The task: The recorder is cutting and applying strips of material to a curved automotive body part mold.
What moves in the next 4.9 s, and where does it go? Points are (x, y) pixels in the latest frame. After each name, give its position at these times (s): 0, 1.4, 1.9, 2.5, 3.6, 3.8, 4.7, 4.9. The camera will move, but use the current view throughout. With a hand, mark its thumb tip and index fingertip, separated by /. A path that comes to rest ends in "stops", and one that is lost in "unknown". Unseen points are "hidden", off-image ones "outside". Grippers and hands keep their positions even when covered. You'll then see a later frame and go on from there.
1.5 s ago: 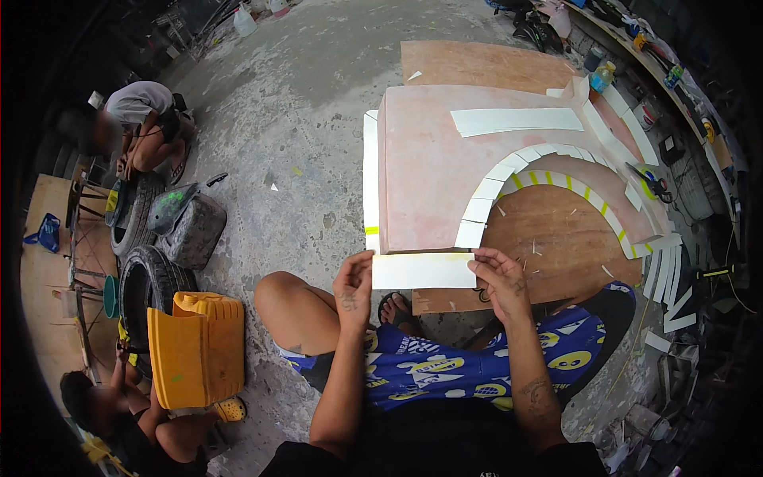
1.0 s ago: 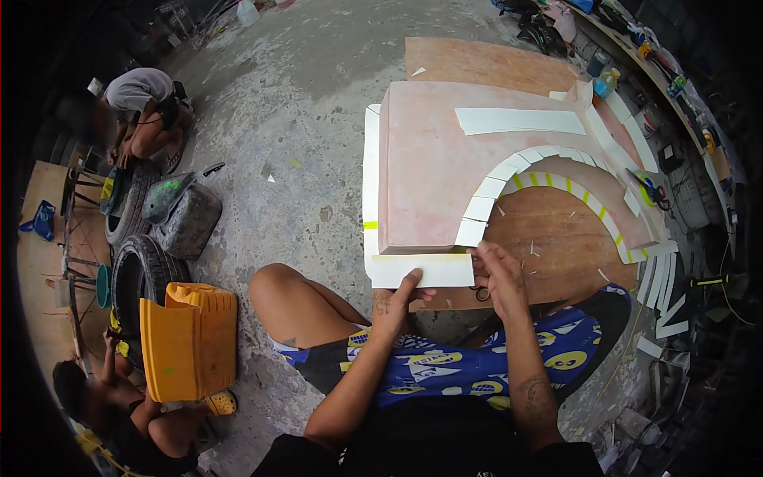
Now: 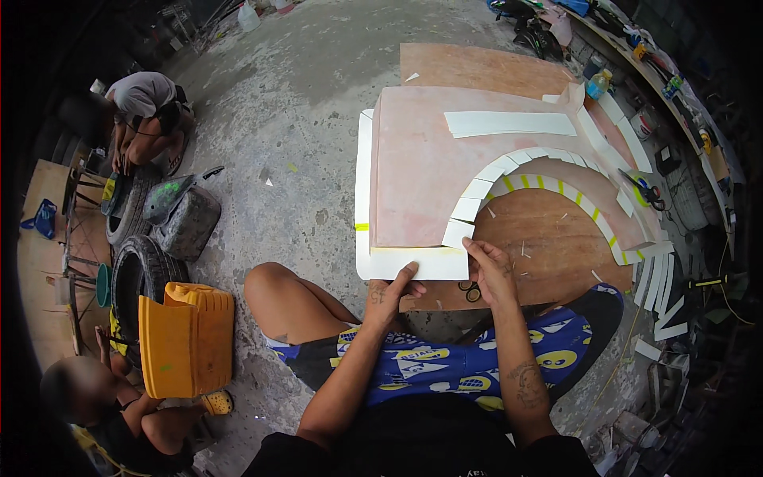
right hand: (468, 240)/(463, 245) (453, 240)/(447, 248) (448, 245)/(445, 249) (450, 247)/(446, 252) unknown

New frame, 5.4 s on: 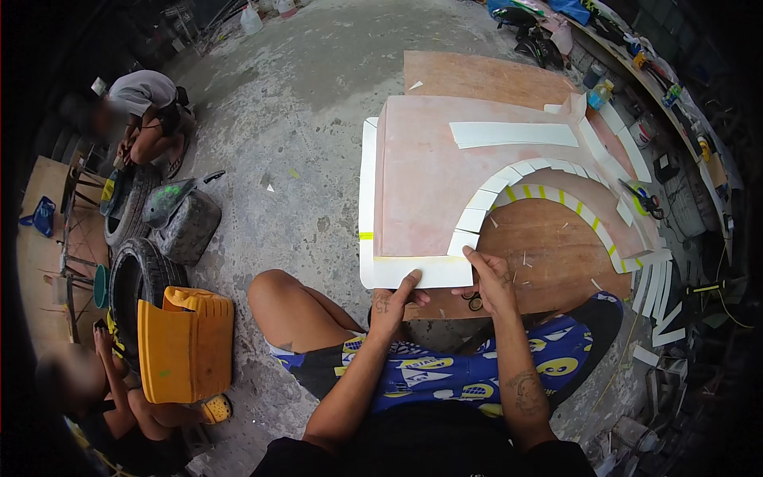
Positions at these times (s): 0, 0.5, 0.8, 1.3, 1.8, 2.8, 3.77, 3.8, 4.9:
white rectangular strip: (422, 272) (422, 272) (421, 272) (420, 272) (419, 280) (526, 359) (489, 381) stops
scissors with black and gold handles: (475, 301) (475, 301) (475, 301) (475, 301) (476, 294) (477, 285) (476, 355) (477, 355) (469, 353)
left hand: (418, 274)/(418, 271) (417, 275)/(417, 272) (417, 275)/(418, 271) (417, 275)/(417, 272) (427, 307)/(426, 303) (462, 294)/(460, 288) (437, 352)/(452, 337) stops
right hand: (468, 246)/(456, 258) (469, 248)/(457, 262) (465, 249)/(454, 259) (456, 253)/(448, 259) (451, 258)/(446, 261) (545, 326)/(538, 323) (492, 354)/(484, 349) stops

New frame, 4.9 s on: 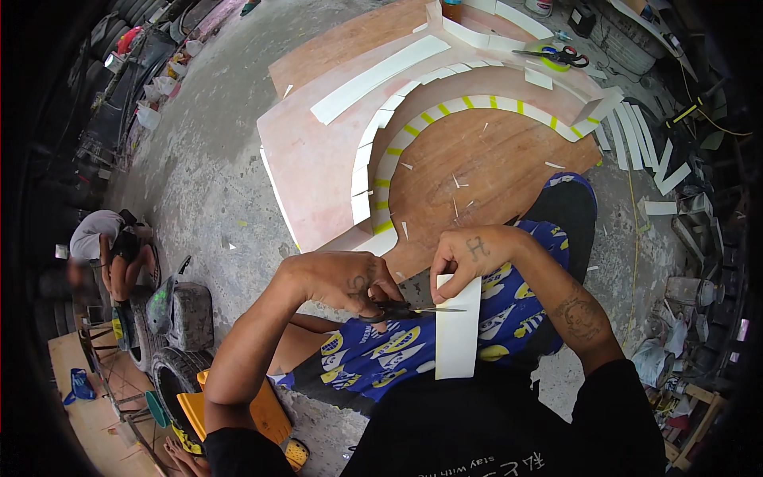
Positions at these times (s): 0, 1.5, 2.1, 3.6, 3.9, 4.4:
white rectangular strip: (457, 327) (453, 281) (371, 260) (419, 251) (464, 251) (476, 250)
scissors with black and gold handles: (414, 310) (386, 281) (397, 261) stops
left hand: (377, 321)/(400, 302) (369, 295)/(372, 279) (337, 276)/(348, 271) (373, 264)/(365, 257) (459, 270)/(455, 234) (475, 266)/(470, 236)
right hand: (441, 299)/(437, 297) (461, 240)/(457, 238) (390, 224)/(388, 231) (427, 249)/(433, 234) (469, 249)/(472, 240) (480, 245)/(481, 242)

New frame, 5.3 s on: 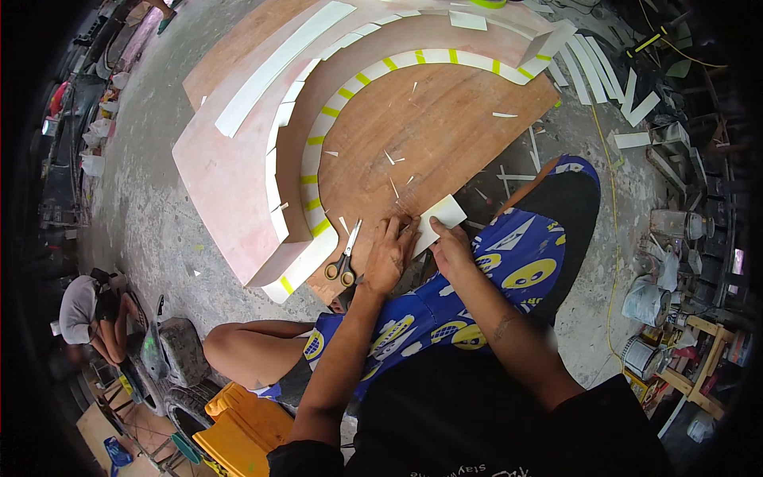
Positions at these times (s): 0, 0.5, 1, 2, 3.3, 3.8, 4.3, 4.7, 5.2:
white rectangular strip: (428, 228) (429, 227) (427, 233) (415, 236) (418, 238) (418, 238) (416, 234) (415, 236) (410, 230)
left hand: (418, 239)/(418, 217) (421, 234)/(423, 212) (420, 236)/(422, 217) (401, 248)/(397, 234) (404, 242)/(399, 239) (404, 243)/(399, 239) (405, 244)/(400, 241) (405, 244)/(400, 239) (399, 247)/(399, 237)
right hand: (431, 218)/(435, 211) (442, 221)/(462, 212) (434, 223)/(430, 215) (431, 223)/(423, 212) (429, 226)/(426, 215) (427, 226)/(428, 216) (432, 224)/(419, 212) (432, 224)/(418, 220) (426, 223)/(418, 220)

